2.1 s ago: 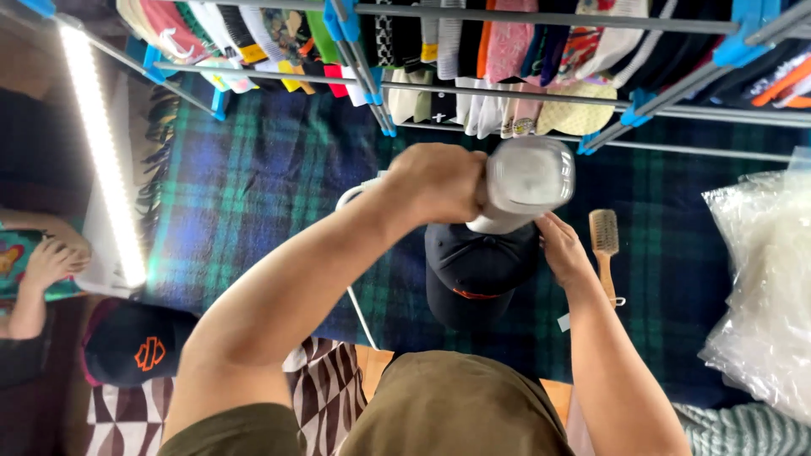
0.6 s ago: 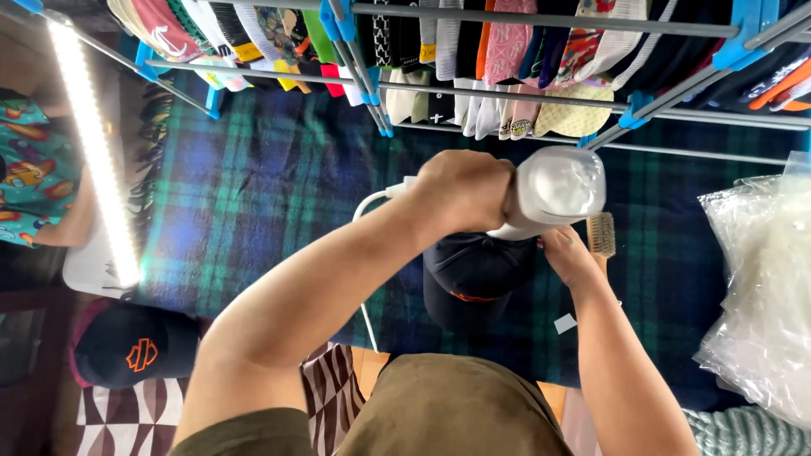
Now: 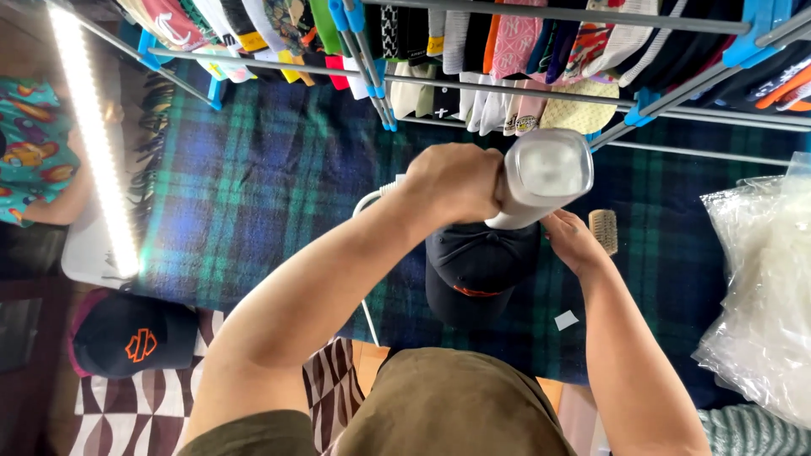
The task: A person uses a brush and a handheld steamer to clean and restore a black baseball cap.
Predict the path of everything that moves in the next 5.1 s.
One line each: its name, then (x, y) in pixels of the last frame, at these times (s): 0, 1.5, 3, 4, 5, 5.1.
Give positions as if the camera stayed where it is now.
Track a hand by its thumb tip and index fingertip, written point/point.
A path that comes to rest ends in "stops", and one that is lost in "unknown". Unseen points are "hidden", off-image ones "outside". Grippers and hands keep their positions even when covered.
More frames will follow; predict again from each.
white handheld steamer: (537, 180) (472, 184) (383, 226) (537, 168) (367, 258) (341, 242)
left hand: (491, 201)/(485, 178) (442, 206)/(424, 194) (388, 247)/(382, 247) (488, 186)/(484, 169) (388, 279)/(396, 285) (361, 257)/(367, 269)
right hand: (529, 202)/(526, 206) (530, 208)/(525, 192) (526, 191)/(509, 188) (521, 172)/(511, 168) (552, 294)/(549, 286) (546, 304)/(543, 300)

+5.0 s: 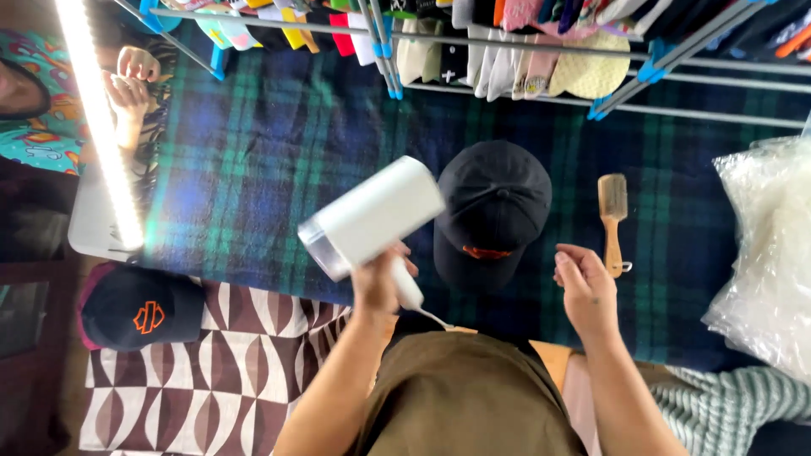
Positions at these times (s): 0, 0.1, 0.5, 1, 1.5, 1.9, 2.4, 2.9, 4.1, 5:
white handheld steamer: (374, 222) (347, 209) (354, 207) (353, 209) (353, 209) (353, 209) (353, 209) (353, 209) (353, 209) (456, 151)
left hand: (396, 243)/(403, 250) (368, 224)/(374, 237) (370, 216)/(369, 228) (435, 246)/(428, 238) (431, 244)/(425, 236) (482, 153)/(492, 143) (477, 142)/(485, 145) (476, 139)/(488, 148) (365, 253)/(342, 251) (417, 184)/(418, 159)
right hand: (561, 256)/(558, 250) (555, 268)/(551, 265) (533, 260)/(532, 258) (518, 268)/(516, 254) (518, 261)/(525, 247) (524, 180)/(525, 155) (530, 156)/(520, 146) (531, 156)/(520, 152) (498, 138)/(488, 130) (490, 140)/(486, 146)

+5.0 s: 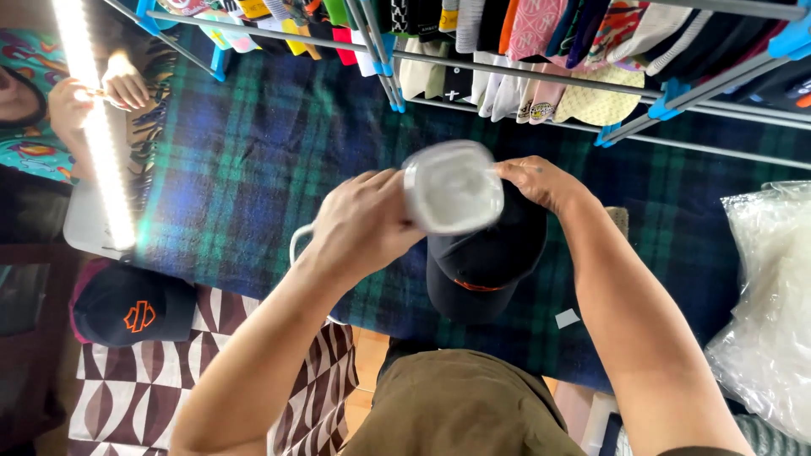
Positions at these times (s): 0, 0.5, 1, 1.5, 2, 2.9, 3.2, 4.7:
white handheld steamer: (450, 190) (530, 171) (537, 167) (518, 166) (502, 174) (433, 180) (468, 175) (581, 242)
left hand: (408, 220)/(411, 194) (467, 187)/(484, 151) (470, 181)/(484, 145) (458, 183)/(468, 148) (453, 201)/(451, 166) (409, 214)/(396, 191) (436, 211)/(425, 178) (493, 164)/(504, 170)
right hand: (492, 166)/(488, 170) (493, 176)/(489, 179) (501, 200)/(496, 201) (489, 184)/(484, 186) (489, 174)/(479, 169) (495, 162)/(492, 165) (501, 160)/(498, 165) (582, 294)/(594, 275)

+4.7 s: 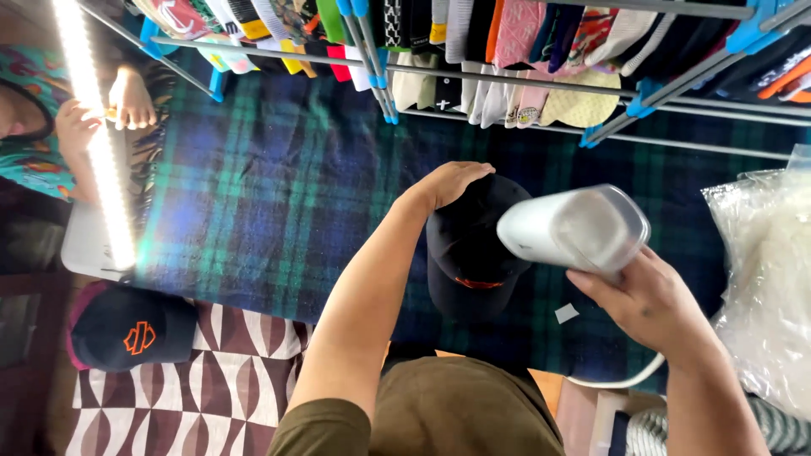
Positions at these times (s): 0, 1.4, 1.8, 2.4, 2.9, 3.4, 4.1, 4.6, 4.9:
white handheld steamer: (573, 231) (591, 283) (591, 250) (598, 183) (582, 317) (545, 315) (550, 331) (533, 277) (542, 333)
black baseball cap with orange logo: (474, 244) (474, 244) (474, 244) (474, 244) (484, 240) (482, 242) (485, 235) stops
left hand: (485, 166)/(495, 172) (489, 168)/(498, 170) (487, 169)/(495, 169) (488, 170)/(492, 167) (436, 273)/(439, 266) (439, 272)/(444, 269) (434, 272)/(437, 266) stops
right hand: (578, 280)/(587, 262) (589, 302)/(577, 307) (588, 263)/(585, 264) (598, 200)/(595, 213) (558, 336)/(543, 355) (527, 357)/(547, 350) (571, 321)/(592, 317) (563, 374)/(595, 362) (524, 357)/(562, 333)

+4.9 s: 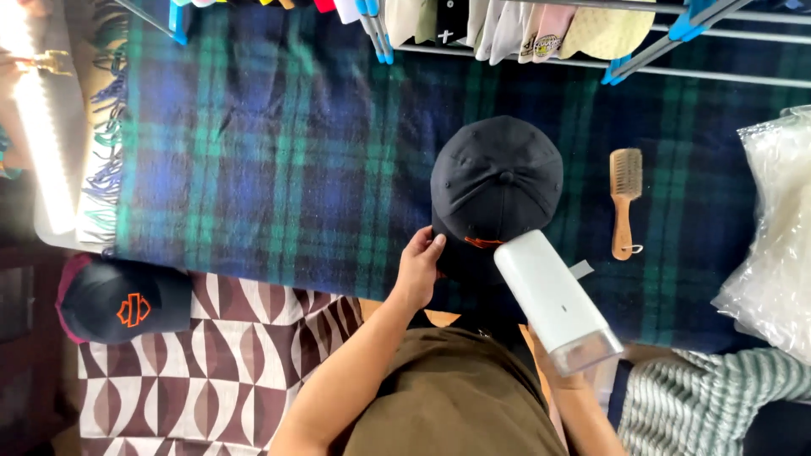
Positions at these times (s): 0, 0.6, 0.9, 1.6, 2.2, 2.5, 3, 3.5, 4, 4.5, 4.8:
white handheld steamer: (555, 301) (486, 267) (408, 264) (452, 275) (434, 297) (497, 249) (427, 295) (490, 243) (376, 303) (492, 327) (574, 303)
black baseball cap with orange logo: (494, 195) (504, 208) (504, 208) (504, 208) (504, 208) (504, 208) (504, 208) (504, 208) (504, 208) (504, 208) (479, 223)
left hand: (441, 236)/(442, 227) (468, 329)/(479, 283) (450, 314)/(431, 275) (431, 307)/(424, 288) (434, 304)/(417, 287) (457, 286)/(449, 274) (427, 310)/(408, 299) (456, 279)/(446, 263) (399, 319)/(400, 313) (419, 300)/(408, 272) (431, 250)/(441, 243)
right hand: (535, 326)/(577, 301) (473, 336)/(530, 285) (475, 294)/(462, 272) (521, 160)/(508, 144) (526, 163)/(514, 146) (523, 163)/(511, 146) (524, 162)/(514, 146) (517, 158)/(514, 131) (509, 261)/(503, 262) (510, 388)/(514, 331) (592, 357)/(600, 302)

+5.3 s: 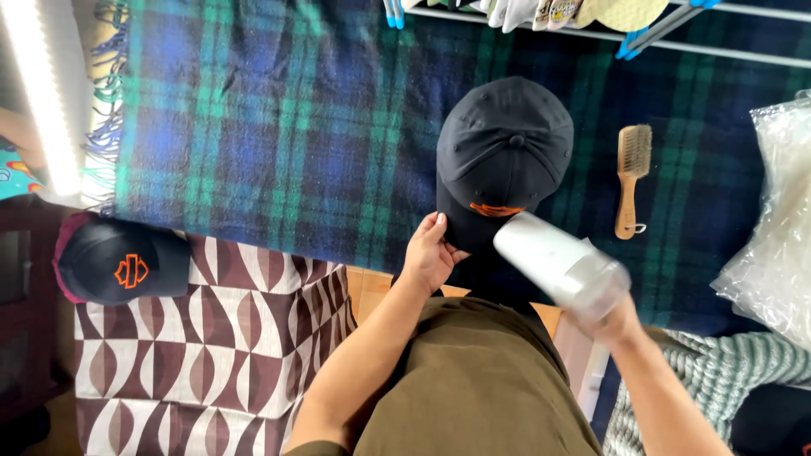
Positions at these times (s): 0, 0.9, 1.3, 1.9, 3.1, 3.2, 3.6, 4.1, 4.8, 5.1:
white handheld steamer: (560, 266) (416, 233) (473, 264) (583, 257) (470, 264) (502, 278) (602, 250) (495, 287) (639, 222) (705, 189)
left hand: (441, 216)/(447, 214) (401, 219)/(450, 219) (417, 216)/(442, 217) (440, 216)/(446, 221) (432, 213)/(450, 218) (439, 221)/(445, 221) (440, 221)/(448, 222) (436, 220)/(449, 222) (455, 122)/(464, 98) (534, 78)/(535, 88)
right hand: (561, 307)/(577, 286) (438, 277)/(457, 262) (497, 294)/(517, 271) (604, 264)/(604, 244) (508, 289)/(514, 263) (538, 290)/(536, 270) (619, 282)/(624, 246) (538, 315)/(533, 287) (607, 264)/(651, 204) (653, 217)/(693, 185)

